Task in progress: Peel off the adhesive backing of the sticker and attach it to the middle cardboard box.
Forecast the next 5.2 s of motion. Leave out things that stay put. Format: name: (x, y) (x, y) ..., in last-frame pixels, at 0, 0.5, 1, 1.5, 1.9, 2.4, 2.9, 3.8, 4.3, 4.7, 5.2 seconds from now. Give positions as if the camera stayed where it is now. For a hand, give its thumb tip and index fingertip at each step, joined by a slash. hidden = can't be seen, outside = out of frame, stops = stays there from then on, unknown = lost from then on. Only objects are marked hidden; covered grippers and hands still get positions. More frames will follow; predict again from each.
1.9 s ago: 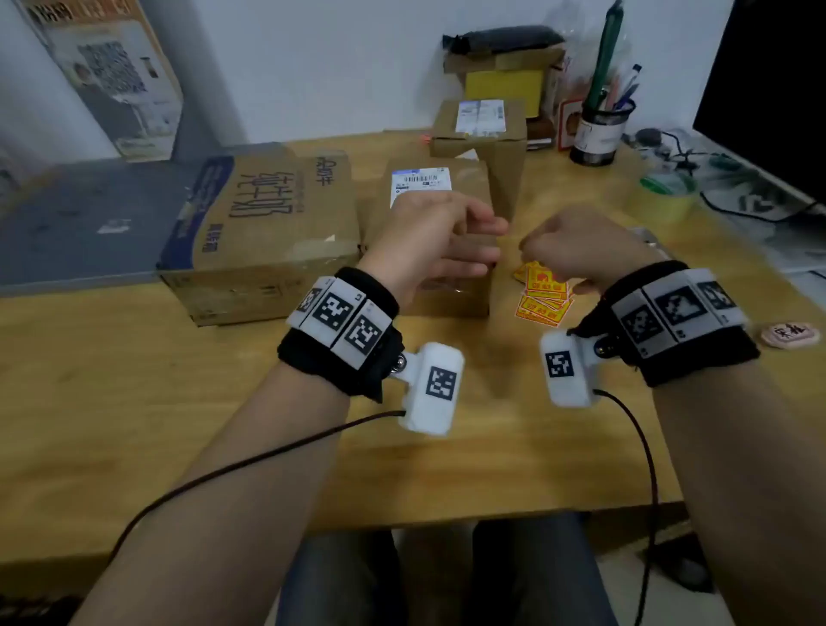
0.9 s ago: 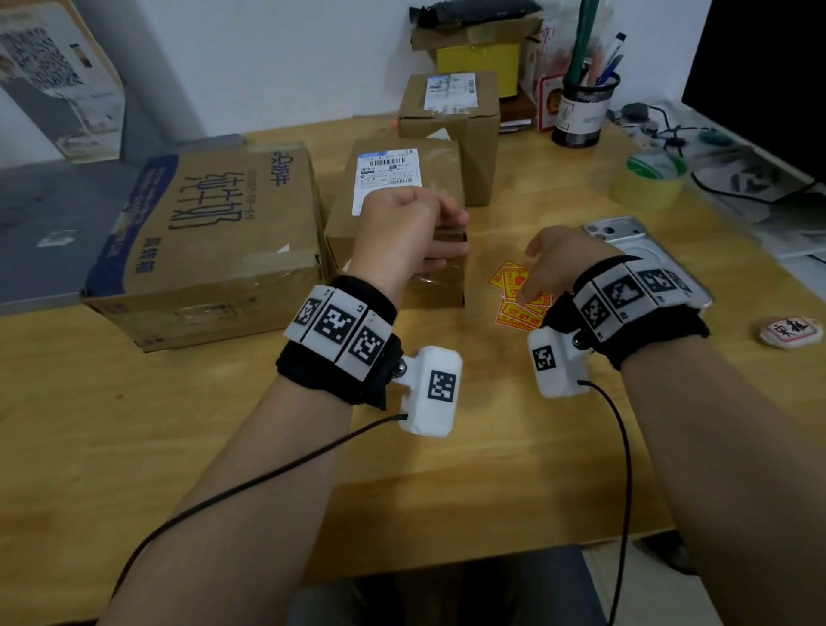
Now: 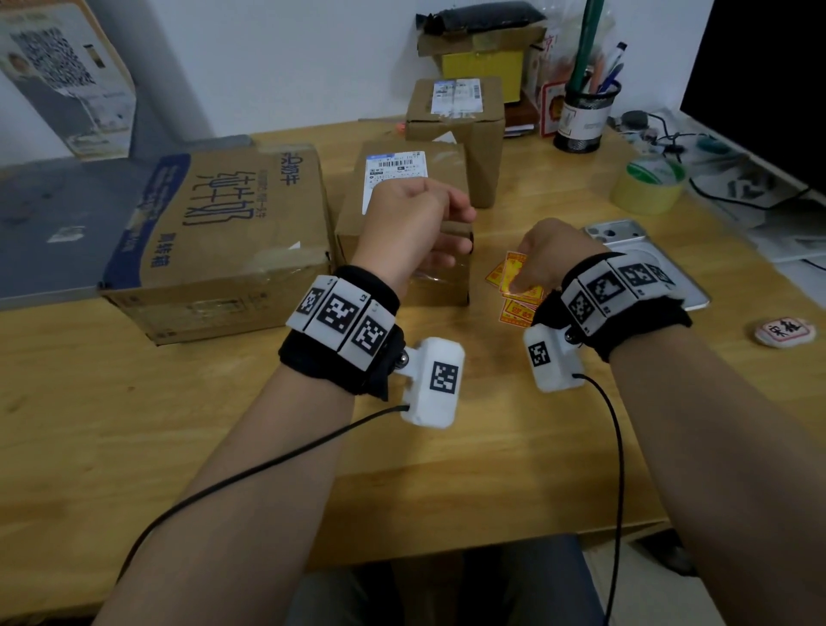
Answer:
yellow and red fragile sticker: (519, 274) (445, 149) (354, 160) (350, 159) (344, 163) (346, 152) (346, 152) (349, 155) (342, 137) (330, 136) (344, 140)
white sticker backing paper: hidden hidden hidden hidden hidden hidden hidden hidden (359, 132) (415, 75) hidden
left hand: (446, 206)/(469, 205) (405, 138)/(413, 143) (335, 144)/(332, 139) (348, 143)/(342, 138) (345, 145)/(350, 136) (346, 142)/(357, 135) (346, 140)/(357, 137) (352, 132)/(358, 145) (332, 133)/(337, 143) (298, 146)/(319, 128) (331, 148)/(350, 132)
right hand: (509, 292)/(522, 273) (434, 142)/(438, 152) (373, 155)/(379, 166) (359, 165)/(369, 164) (353, 152)/(356, 163) (355, 159)/(351, 160) (358, 156)/(353, 160) (361, 152)/(357, 165) (381, 139)/(375, 144) (429, 109)/(421, 108) (453, 119)/(436, 114)

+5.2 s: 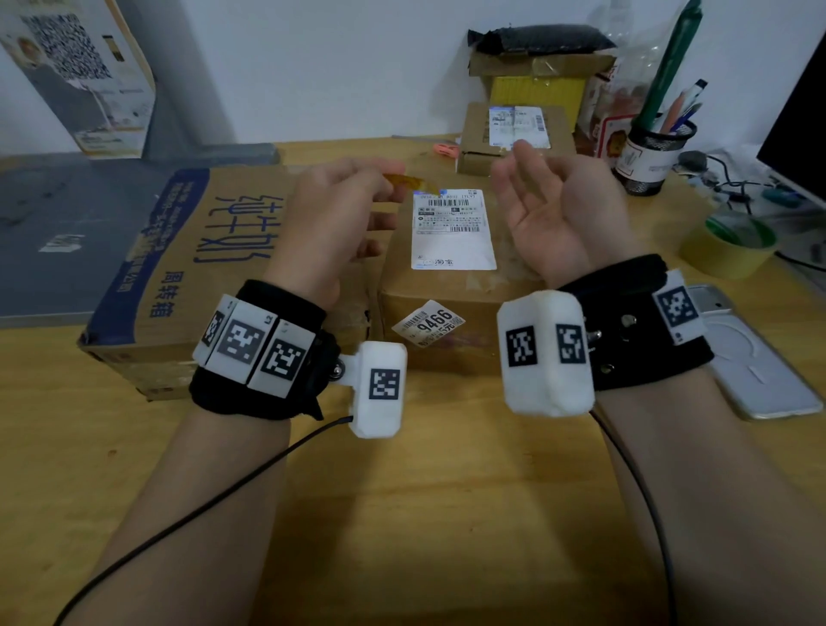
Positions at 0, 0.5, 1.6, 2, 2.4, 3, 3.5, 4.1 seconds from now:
yellow and red fragile sticker: (404, 181) (410, 160) (461, 194) (473, 236) (467, 233) (467, 248) (468, 259) (467, 259)
left hand: (383, 185)/(408, 168) (393, 164)/(401, 153) (424, 183)/(416, 186) (446, 206)/(449, 224) (464, 217)/(459, 227) (454, 234)/(441, 240) (466, 254)/(451, 253) (468, 262)/(448, 255)
right hand: (531, 160)/(509, 151) (426, 195)/(433, 183) (467, 186)/(482, 223) (468, 225)/(473, 239) (466, 224)/(472, 238) (475, 238)/(496, 260) (470, 258)/(498, 270) (468, 264)/(503, 258)

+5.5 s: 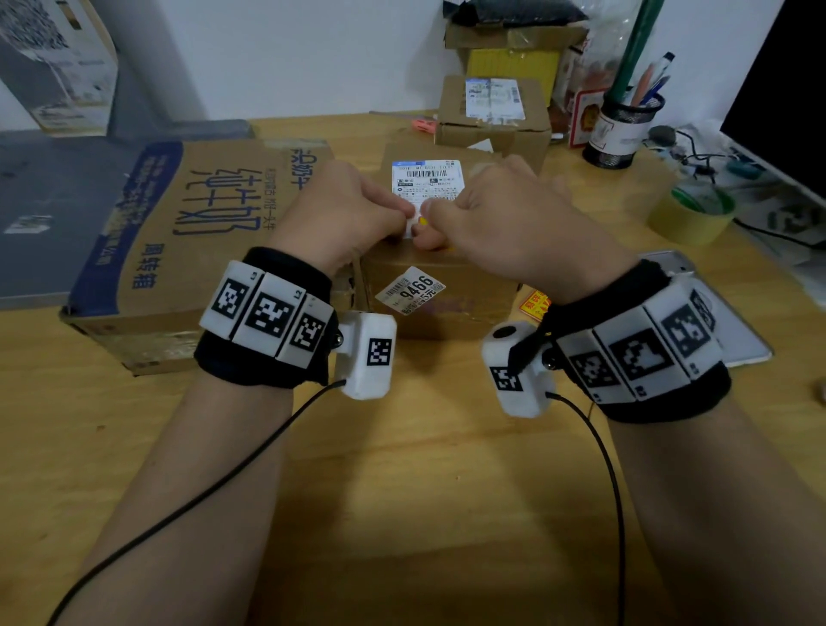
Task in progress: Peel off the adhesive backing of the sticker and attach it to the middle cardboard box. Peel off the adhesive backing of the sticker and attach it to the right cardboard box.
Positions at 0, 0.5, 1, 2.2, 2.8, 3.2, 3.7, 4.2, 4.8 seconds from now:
small cardboard box labeled 9466: (436, 240) (436, 240) (436, 240) (439, 235) outside (344, 10) (355, 101) stops
cardboard box labeled 3510: (492, 123) (492, 123) (492, 123) (492, 123) (492, 123) (492, 123) (492, 123) (503, 99) (455, 264)
yellow and red fragile sticker: (431, 228) (443, 235) (443, 235) (440, 231) (353, 38) (351, 53) (349, 85) (348, 113) (348, 113)
left hand: (405, 217)/(422, 203) (410, 191)/(416, 186) (410, 151)/(421, 193) (374, 220)/(378, 175) (269, 30)/outside (295, 5)/(316, 3) (377, 21)/(387, 31) (457, 87)/(438, 107) (441, 216)/(381, 175)
right hand: (431, 199)/(436, 237) (448, 182)/(431, 224) (486, 189)/(449, 247) (489, 224)/(494, 240) outside (390, 22)/(399, 4) (469, 37)/(442, 33) (513, 127)/(498, 111) (450, 212)/(470, 194)

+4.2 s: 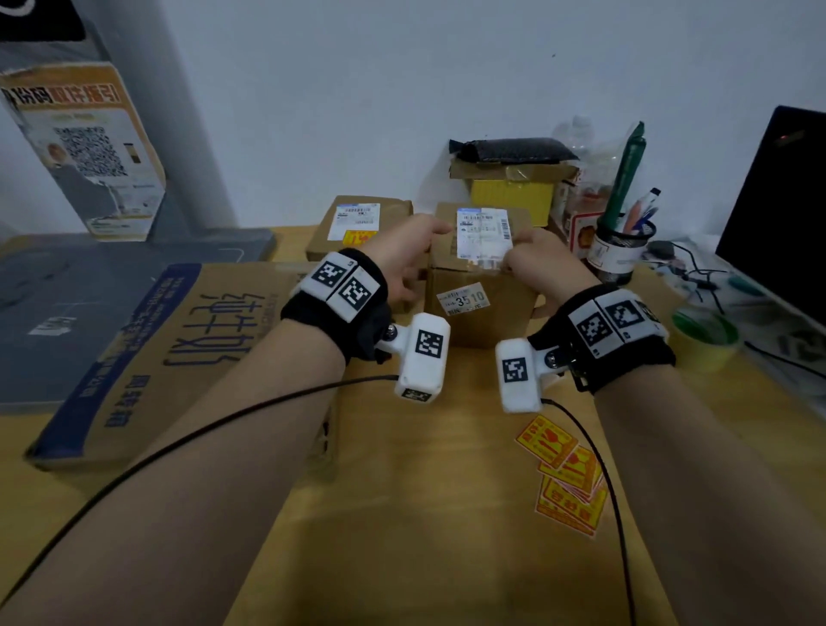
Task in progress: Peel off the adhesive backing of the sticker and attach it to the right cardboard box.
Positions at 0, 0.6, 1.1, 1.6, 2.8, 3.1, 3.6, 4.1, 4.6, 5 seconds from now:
cardboard box labeled 3510: (480, 274) (423, 436) (376, 391) stops
yellow and red fragile sticker: (546, 440) hidden hidden (548, 443) (530, 399) (493, 313) (402, 283) (380, 282) (404, 263) (400, 271)
left hand: (451, 230)/(436, 241) (423, 371)/(371, 317) (351, 307)/(372, 282) (473, 337)/(504, 322) (479, 331)/(506, 324) (449, 303)/(465, 294) (377, 283)/(382, 305) (373, 280)/(348, 261) (371, 274)/(401, 265) (384, 267)/(401, 266)
right hand: (506, 261)/(493, 243) (438, 353)/(460, 332) (445, 326)/(443, 328) (536, 433)/(578, 427) (531, 448)/(541, 400) (491, 339)/(485, 349) (416, 287)/(417, 318) (405, 293)/(408, 317) (406, 285)/(402, 291) (400, 285)/(395, 286)

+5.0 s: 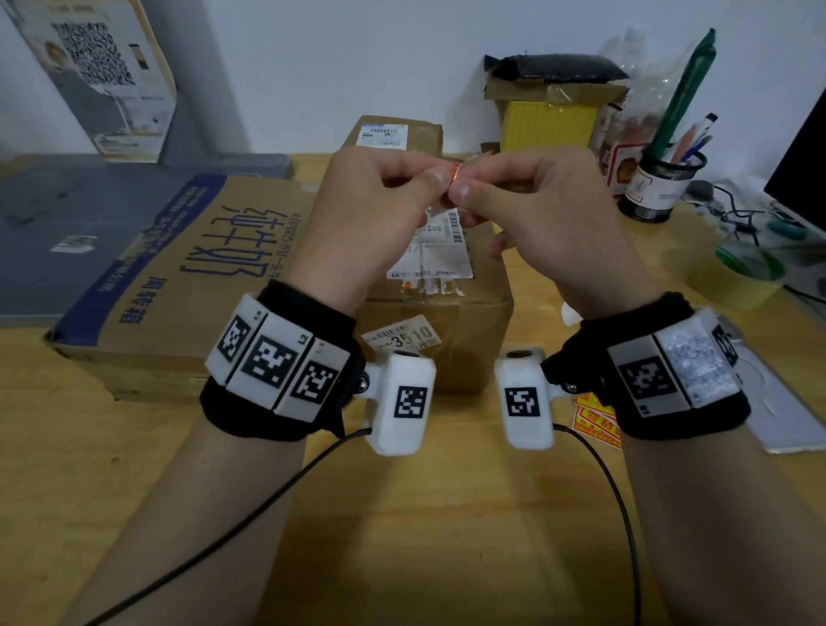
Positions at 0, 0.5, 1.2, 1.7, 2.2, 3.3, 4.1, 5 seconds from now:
yellow and red fragile sticker: (453, 178) (450, 181) (451, 183) (452, 186) (431, 180) (438, 165) (464, 209) (441, 228)
white sticker backing paper: hidden hidden hidden (470, 166) (471, 181) (532, 300) stops
left hand: (445, 165)/(468, 160) (440, 171)/(463, 160) (444, 173)/(465, 172) (444, 172)/(459, 179) (393, 185)/(439, 180) (426, 166)/(434, 145) (446, 184)/(450, 181) (411, 203)/(410, 205)
right hand: (459, 187)/(451, 190) (455, 191)/(451, 194) (458, 192)/(453, 196) (466, 193)/(461, 204) (501, 181)/(497, 192) (458, 200)/(463, 193) (459, 234)/(474, 201) (471, 209)/(467, 229)

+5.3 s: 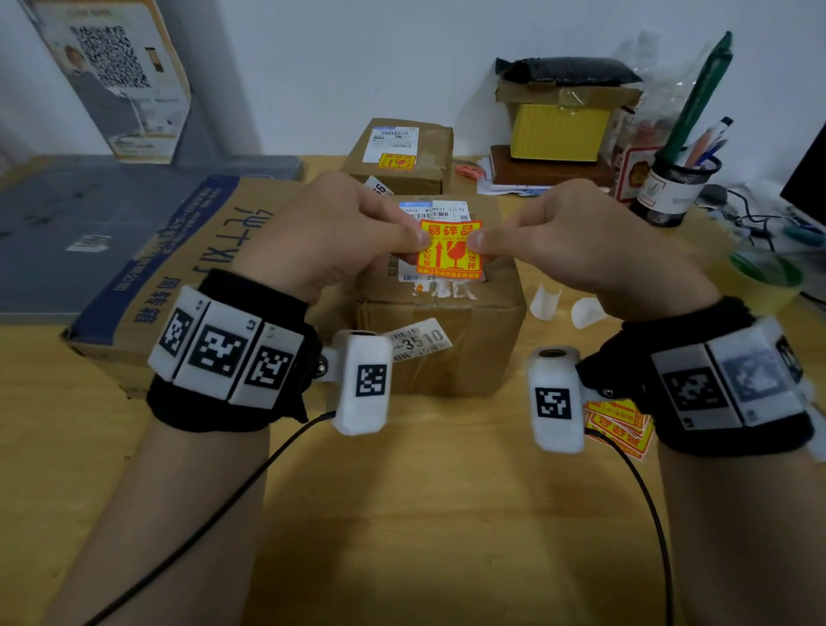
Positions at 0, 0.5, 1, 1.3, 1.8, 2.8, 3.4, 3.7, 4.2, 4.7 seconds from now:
yellow and red fragile sticker: (450, 249) (444, 265) (443, 268) (445, 264) (446, 261) (445, 270) (443, 272) stops
left hand: (426, 225)/(424, 233) (428, 252)/(423, 251) (431, 256)/(421, 254) (430, 246)/(421, 245) (428, 246)/(419, 244) (436, 263)/(423, 256) (439, 276)/(418, 259) (442, 279)/(419, 260) (410, 209)/(415, 223) (396, 163)/(420, 199)
right hand: (462, 230)/(477, 258) (455, 253)/(470, 270) (450, 258)/(468, 270) (456, 244)/(469, 264) (454, 246)/(480, 276) (457, 253)/(480, 270) (453, 265)/(474, 270) (452, 273)/(478, 275) (446, 210)/(453, 257) (425, 229)/(403, 275)

